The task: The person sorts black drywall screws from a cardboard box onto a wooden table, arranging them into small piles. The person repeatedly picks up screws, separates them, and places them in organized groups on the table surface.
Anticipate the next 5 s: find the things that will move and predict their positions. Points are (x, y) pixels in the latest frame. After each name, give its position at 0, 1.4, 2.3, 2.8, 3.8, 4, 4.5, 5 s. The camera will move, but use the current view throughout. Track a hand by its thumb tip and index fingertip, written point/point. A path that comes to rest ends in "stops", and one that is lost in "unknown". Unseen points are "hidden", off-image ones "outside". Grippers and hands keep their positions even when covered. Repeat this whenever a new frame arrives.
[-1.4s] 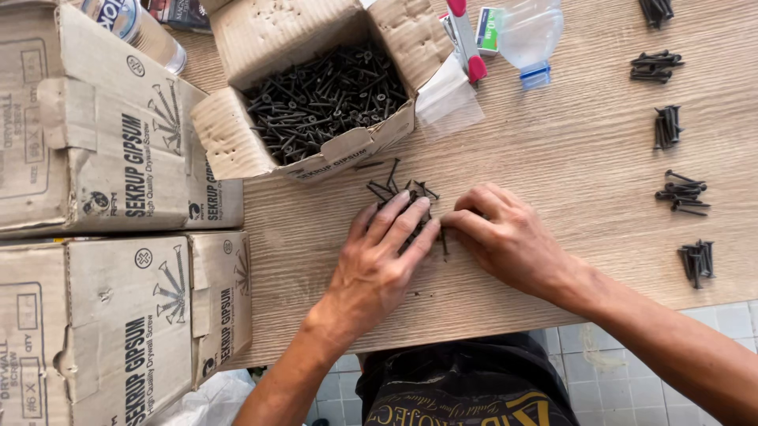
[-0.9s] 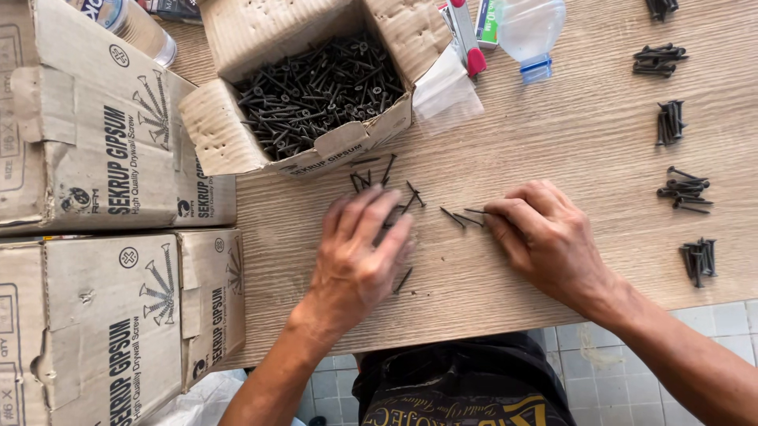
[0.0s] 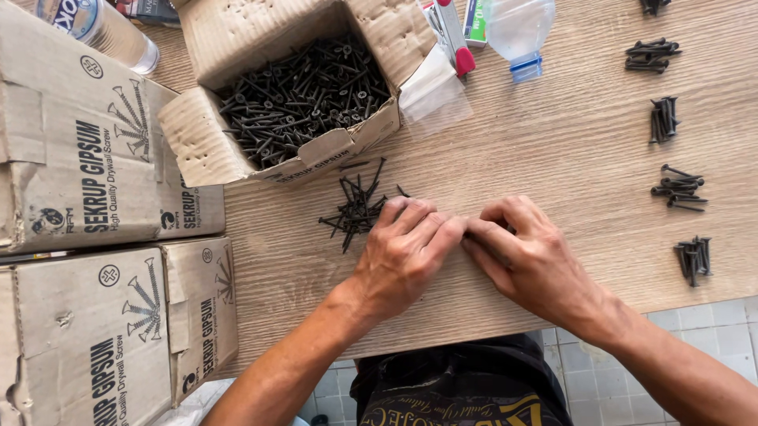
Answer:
left hand: (455, 231)/(462, 228) (413, 231)/(416, 216) (476, 231)/(490, 207) (496, 217)/(480, 218) (465, 197)/(455, 178) (383, 216)/(380, 199) (354, 240)/(354, 217) (402, 298)/(383, 278)
right hand: (470, 239)/(465, 227) (459, 243)/(452, 242) (501, 257)/(505, 222) (511, 230)/(506, 194) (517, 221)/(513, 180) (482, 246)/(479, 214) (376, 230)/(386, 233) (420, 234)/(434, 230)

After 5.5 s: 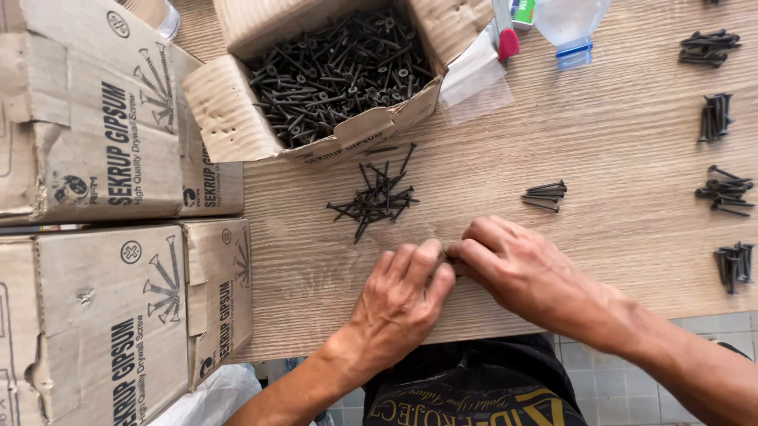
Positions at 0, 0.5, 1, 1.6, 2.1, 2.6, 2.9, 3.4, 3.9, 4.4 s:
small bunch of black screws: (449, 257) (446, 263) (442, 264) (441, 263) (448, 261) (449, 261) (449, 264) (448, 267) (453, 260) (466, 259)
left hand: (436, 270)/(443, 269) (430, 262)/(445, 256) (417, 257)/(432, 265) (418, 254)/(432, 264) (442, 272)/(435, 240) (405, 272)/(427, 263) (424, 278)/(441, 269) (440, 275)/(445, 234) (443, 279)/(433, 222) (453, 275)/(459, 231)
right hand: (455, 266)/(453, 249) (425, 156)/(414, 151) (425, 193)/(407, 187) (428, 189)/(422, 193) (463, 267)/(459, 238) (494, 250)/(474, 240) (471, 258)/(461, 246) (459, 274)/(447, 249) (460, 272)/(453, 251) (483, 267)/(469, 251)

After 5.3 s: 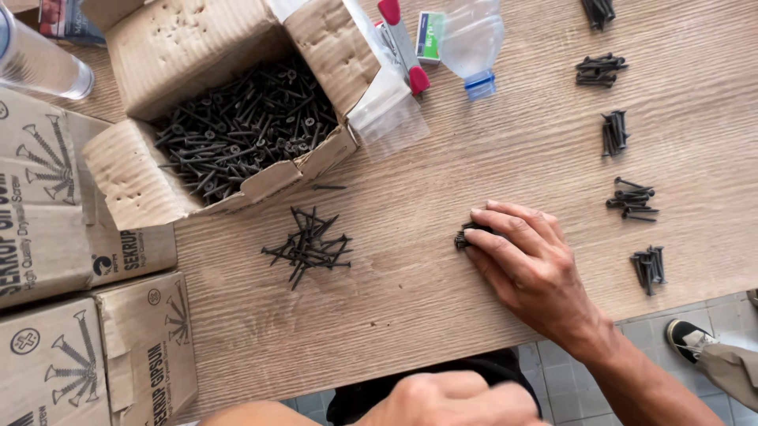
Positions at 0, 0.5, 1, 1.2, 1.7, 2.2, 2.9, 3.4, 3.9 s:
bunch of black screws: (471, 235) (500, 182) (517, 12) outside outside outside outside hidden hidden
bunch of black screws: hidden hidden hidden hidden hidden hidden (328, 256) (407, 259) (416, 253)
left hand: (521, 420)/outside (560, 405)/(576, 408) (518, 261)/(474, 265) (503, 240)/(468, 245) (485, 236)/(453, 242) (362, 232)/(353, 234) (314, 268)/(312, 248) (388, 283)/(388, 263) (393, 269)/(392, 269)
right hand: (470, 247)/(468, 236) (499, 190)/(501, 178) (509, 22)/(519, 15) outside outside unknown

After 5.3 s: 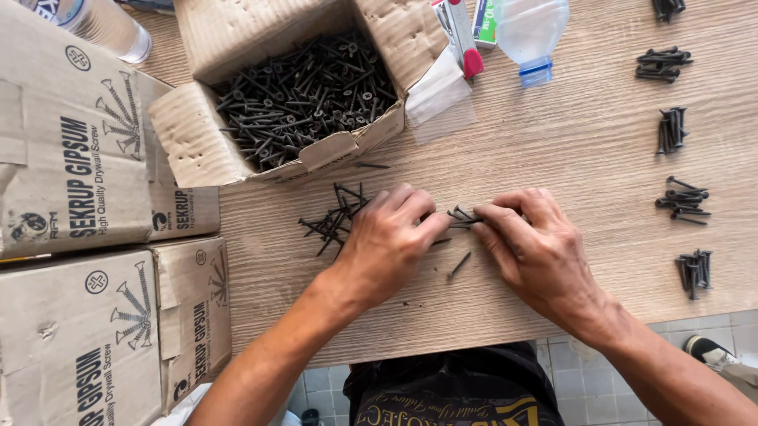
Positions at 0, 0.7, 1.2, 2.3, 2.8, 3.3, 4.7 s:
bunch of black screws: (463, 219) (462, 221) (455, 222) (458, 227) (463, 238) (462, 229) (520, 182)
left hand: (438, 221)/(437, 226) (438, 233)/(434, 231) (439, 270)/(419, 259) (451, 264)/(458, 261) (458, 242)/(460, 208) (450, 241)/(452, 198) (368, 285)/(366, 283)
right hand: (479, 220)/(478, 211) (473, 225)/(473, 213) (454, 234)/(456, 213) (464, 247)/(469, 243) (466, 250)/(459, 216) (467, 244)/(464, 215) (385, 242)/(386, 243)

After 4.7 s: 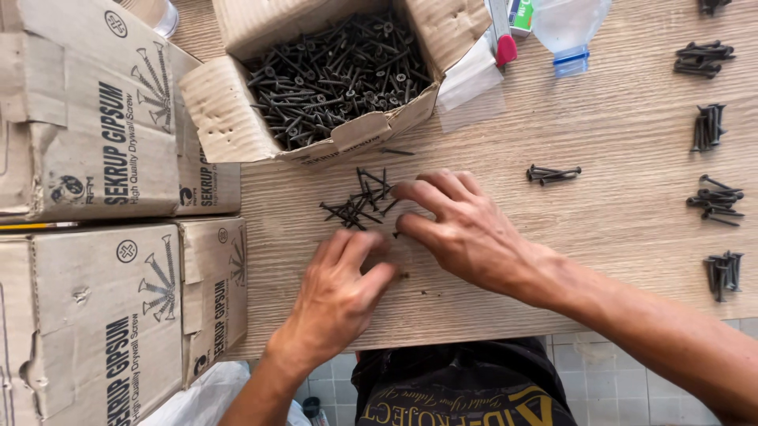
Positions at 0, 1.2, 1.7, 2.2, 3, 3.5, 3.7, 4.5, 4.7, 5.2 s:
bunch of black screws: (552, 174) (552, 174) (552, 174) (552, 174) (554, 191) (563, 188) (562, 189) (558, 190) (555, 191) (573, 188)
small bunch of black screws: hidden (407, 251) (413, 258) (442, 259) hidden hidden hidden hidden hidden hidden
left hand: (392, 271)/(389, 268) (401, 256)/(417, 245) (412, 261)/(423, 257) (445, 261)/(436, 240) (547, 211)/(535, 183) (551, 201)/(542, 186) (523, 214)/(533, 170) (537, 209)/(535, 189) (535, 213)/(541, 189) (546, 195)/(550, 190)
right hand: (411, 228)/(412, 228) (405, 168)/(413, 168) (443, 184)/(454, 187) (458, 256)/(443, 250) (559, 207)/(552, 175) (565, 206)/(562, 174) (567, 217)/(575, 171) (558, 209)/(552, 170) (589, 212)/(561, 172) (598, 213)/(574, 173)

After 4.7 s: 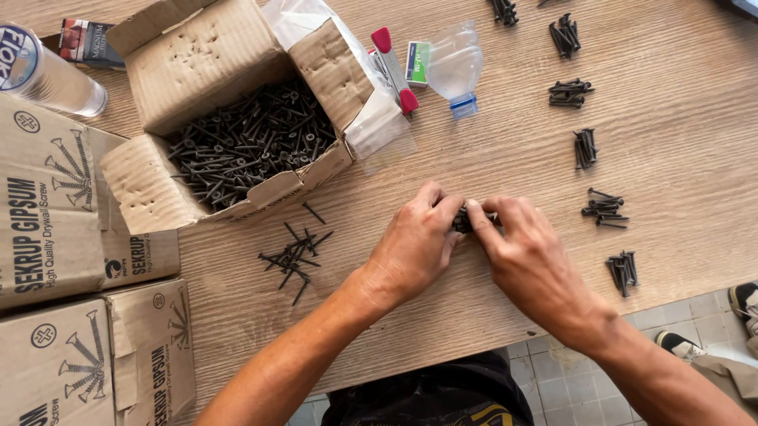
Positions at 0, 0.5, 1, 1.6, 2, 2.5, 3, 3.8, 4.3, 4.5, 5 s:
bunch of black screws: (465, 220) (480, 215) hidden hidden hidden (522, 28) stops
clear plastic bottle-top funnel with blue neck: (454, 67) (454, 67) (454, 67) (454, 67) (454, 67) (454, 67) (454, 67) (443, 4) outside outside hidden
left hand: (459, 240)/(459, 218) (466, 222)/(468, 217) (510, 96)/(504, 90) (506, 56)/(504, 63) (504, 50)/(504, 57) (410, 200)/(403, 177) (309, 267)/(304, 246) (320, 276)/(316, 252) (338, 267)/(330, 250) (336, 268)/(329, 253) (337, 267)/(335, 265)
right hand: (503, 234)/(473, 201) (511, 233)/(485, 200) (524, 110)/(520, 106) (534, 67)/(514, 57) (525, 68)/(516, 51) (501, 153)/(492, 126) (337, 247)/(324, 234) (420, 27)/outside (351, 19)/outside (356, 27)/outside (355, 255)/(346, 244)

